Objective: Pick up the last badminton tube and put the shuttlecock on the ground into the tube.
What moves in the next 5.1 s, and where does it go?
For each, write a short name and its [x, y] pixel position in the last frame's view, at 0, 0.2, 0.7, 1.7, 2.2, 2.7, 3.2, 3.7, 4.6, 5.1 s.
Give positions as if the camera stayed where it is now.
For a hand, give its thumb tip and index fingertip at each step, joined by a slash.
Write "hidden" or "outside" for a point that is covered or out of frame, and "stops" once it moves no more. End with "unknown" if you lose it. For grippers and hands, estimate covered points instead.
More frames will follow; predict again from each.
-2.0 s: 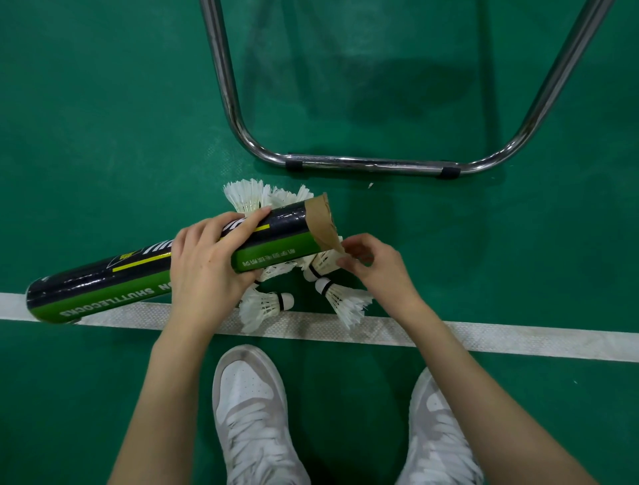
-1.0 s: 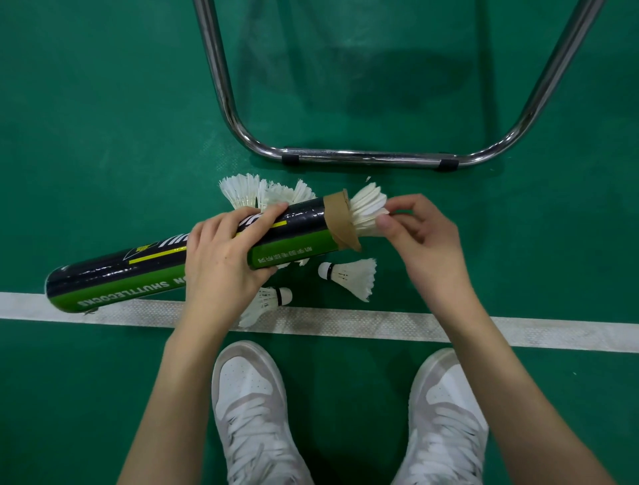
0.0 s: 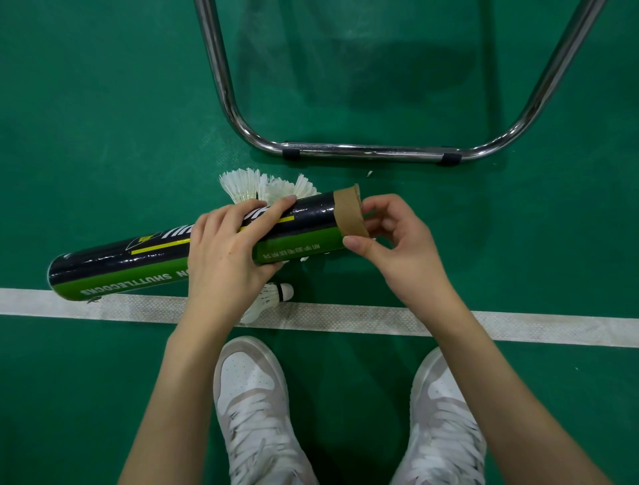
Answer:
black and green shuttlecock tube: [207, 247] [210, 247] [212, 244] [185, 259] [192, 260] [203, 254] [213, 252] [214, 250] [217, 251] [184, 263]
white feather shuttlecock: hidden hidden hidden [346, 230] [368, 218] [360, 207] [357, 215] hidden hidden hidden
left hand: [277, 260]/[283, 196] [280, 261]/[286, 196] [281, 260]/[287, 195] [259, 267]/[256, 201] [263, 269]/[261, 203] [271, 267]/[272, 200] [278, 264]/[281, 198] [280, 264]/[284, 197] [281, 264]/[285, 196] [256, 269]/[250, 206]
right hand: [340, 239]/[354, 214] [344, 236]/[355, 215] [333, 246]/[343, 218] [355, 236]/[359, 217] [379, 220]/[383, 201] [361, 222]/[367, 199] [328, 241]/[352, 201] [334, 238]/[350, 208] [324, 244]/[333, 217] [329, 248]/[338, 212]

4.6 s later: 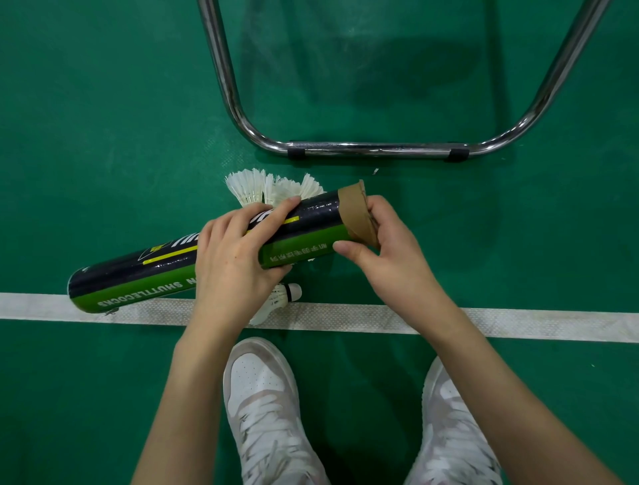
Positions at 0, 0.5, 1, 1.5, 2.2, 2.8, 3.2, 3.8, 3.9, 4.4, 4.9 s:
black and green shuttlecock tube: [222, 251] [189, 264] [184, 270] [178, 270] [225, 264] [230, 265] [226, 265] [243, 261] stops
white feather shuttlecock: hidden [328, 218] [328, 218] [319, 216] [416, 239] [420, 250] [430, 249] [412, 228] [404, 228] [400, 237] hidden
left hand: [286, 264]/[289, 195] [261, 269]/[254, 205] [250, 273]/[239, 210] [245, 273]/[233, 209] [290, 274]/[292, 210] [293, 278]/[299, 213] [292, 279]/[298, 214] [305, 277]/[316, 214] stops
right hand: [330, 242]/[337, 215] [334, 246]/[343, 209] [328, 214]/[326, 185] [323, 221]/[320, 205] [414, 266]/[430, 249] [416, 248]/[425, 227] [431, 248]/[447, 247] [404, 235]/[412, 229] [384, 251]/[396, 235] [366, 263]/[389, 236] [367, 262]/[376, 245]

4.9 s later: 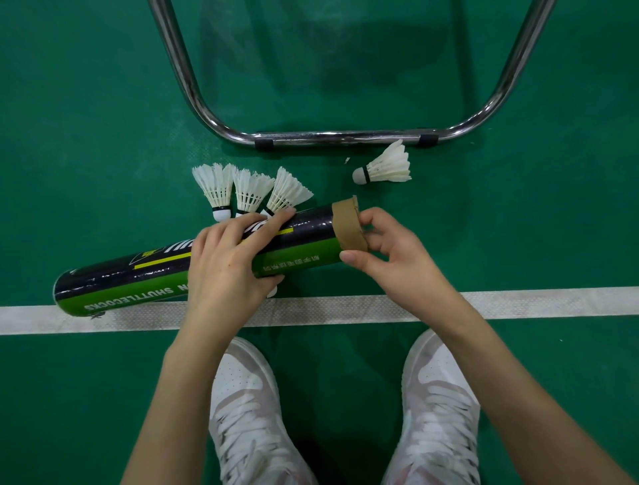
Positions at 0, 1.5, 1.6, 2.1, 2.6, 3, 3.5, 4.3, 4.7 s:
black and green shuttlecock tube: [209, 260] [204, 262] [205, 261] [210, 264] [209, 266] [209, 265] [212, 266] [214, 271] [215, 274]
white feather shuttlecock: [385, 167] [385, 167] [386, 168] [378, 175] [397, 203] [367, 218] [359, 222] hidden hidden
left hand: [277, 275]/[283, 208] [272, 273]/[274, 206] [273, 273]/[275, 206] [283, 282]/[279, 206] [287, 275]/[281, 207] [291, 274]/[281, 207] [286, 244]/[277, 201] [257, 231]/[255, 237] [254, 236]/[253, 240]
right hand: [337, 254]/[344, 237] [393, 184]/[415, 157] [389, 178]/[408, 156] [380, 189]/[385, 196] [412, 206]/[407, 201] [349, 241]/[352, 225] [327, 248]/[345, 229] [337, 252]/[341, 238] [334, 260]/[345, 240]

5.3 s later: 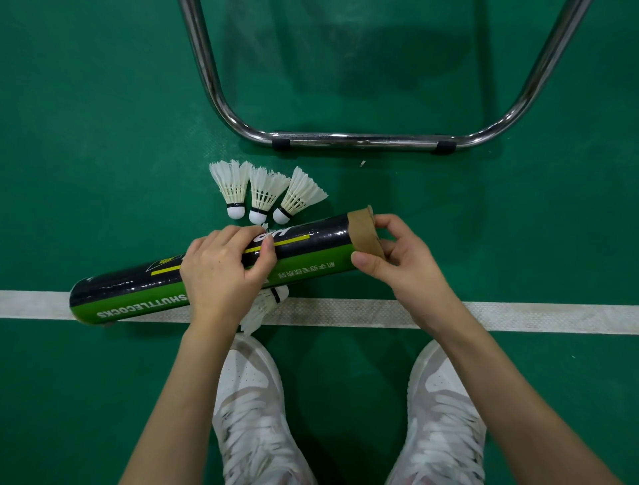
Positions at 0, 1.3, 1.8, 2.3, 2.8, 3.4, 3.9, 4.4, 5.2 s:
black and green shuttlecock tube: [225, 268] [182, 280] [183, 279] [199, 277] [208, 275] [211, 277] [215, 280] [215, 277] [167, 279]
white feather shuttlecock: [299, 195] [297, 187] [331, 186] [361, 205] [348, 212] hidden hidden hidden hidden
left hand: [265, 232]/[262, 236] [256, 264]/[228, 234] [258, 265]/[229, 236] [271, 265]/[243, 235] [278, 265]/[249, 232] [282, 272]/[253, 236] [284, 276]/[255, 239] [285, 278]/[255, 238] [240, 268]/[207, 234]
right hand: [349, 255]/[355, 229] [310, 191]/[309, 175] [337, 191]/[340, 184] [372, 210]/[374, 201] [318, 248]/[335, 218] [310, 253]/[337, 229] [314, 259]/[323, 229] [317, 265]/[316, 238] [309, 276]/[315, 245]

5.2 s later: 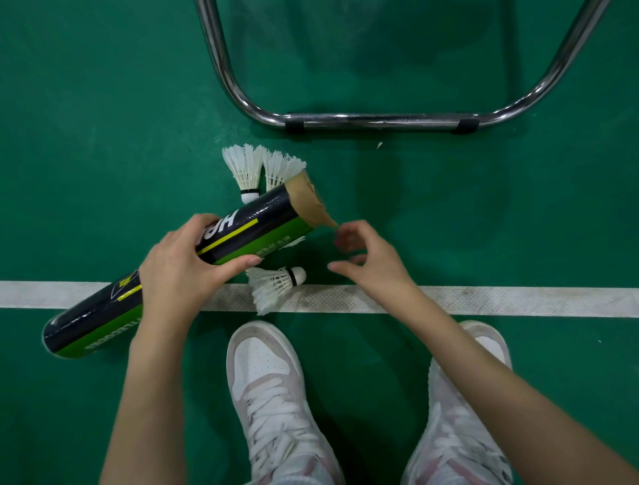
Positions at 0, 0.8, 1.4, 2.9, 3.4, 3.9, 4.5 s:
black and green shuttlecock tube: [185, 268] [192, 269] [232, 272] [247, 270] [248, 270] [249, 269] [244, 273]
white feather shuttlecock: [275, 286] [338, 252] [426, 233] [407, 226] hidden hidden hidden
left hand: [259, 256]/[222, 222] [269, 257]/[233, 225] [313, 269]/[276, 229] [325, 275]/[289, 228] [326, 275]/[291, 230] [326, 279]/[291, 231] [324, 281]/[289, 233]
right hand: [327, 263]/[333, 231] [361, 263]/[362, 244] [413, 247]/[423, 192] [363, 247]/[393, 219] [367, 247]/[395, 221] [367, 244]/[377, 230] [367, 240]/[372, 236]

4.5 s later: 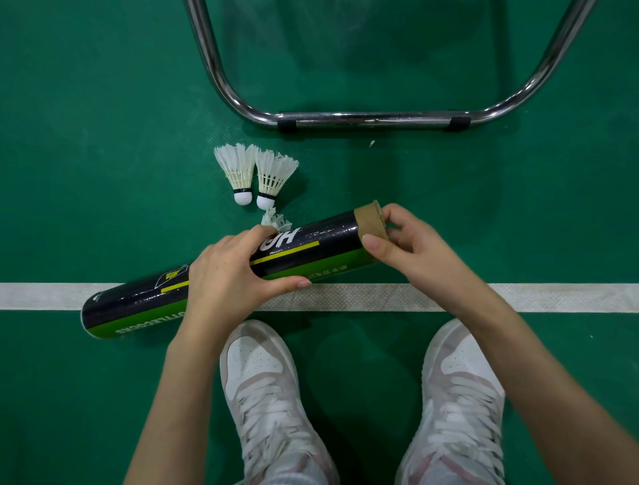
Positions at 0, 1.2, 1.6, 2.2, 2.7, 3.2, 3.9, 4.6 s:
black and green shuttlecock tube: [234, 272] [197, 316] [198, 314] [223, 292] [232, 284] stops
white feather shuttlecock: [275, 220] [262, 236] [301, 211] [388, 223] [378, 232] hidden hidden hidden
left hand: [313, 279]/[280, 232] [279, 307]/[255, 268] [280, 306]/[252, 270] [305, 288]/[273, 247] [309, 282]/[275, 249] [312, 283]/[278, 248] [308, 281]/[274, 244] [314, 287]/[279, 249]
right hand: [356, 238]/[361, 234] [276, 257]/[257, 239] [305, 235]/[301, 203] [360, 259]/[381, 205] [337, 268]/[386, 177] [343, 267]/[382, 178] [351, 257]/[389, 177] [342, 274]/[360, 187]

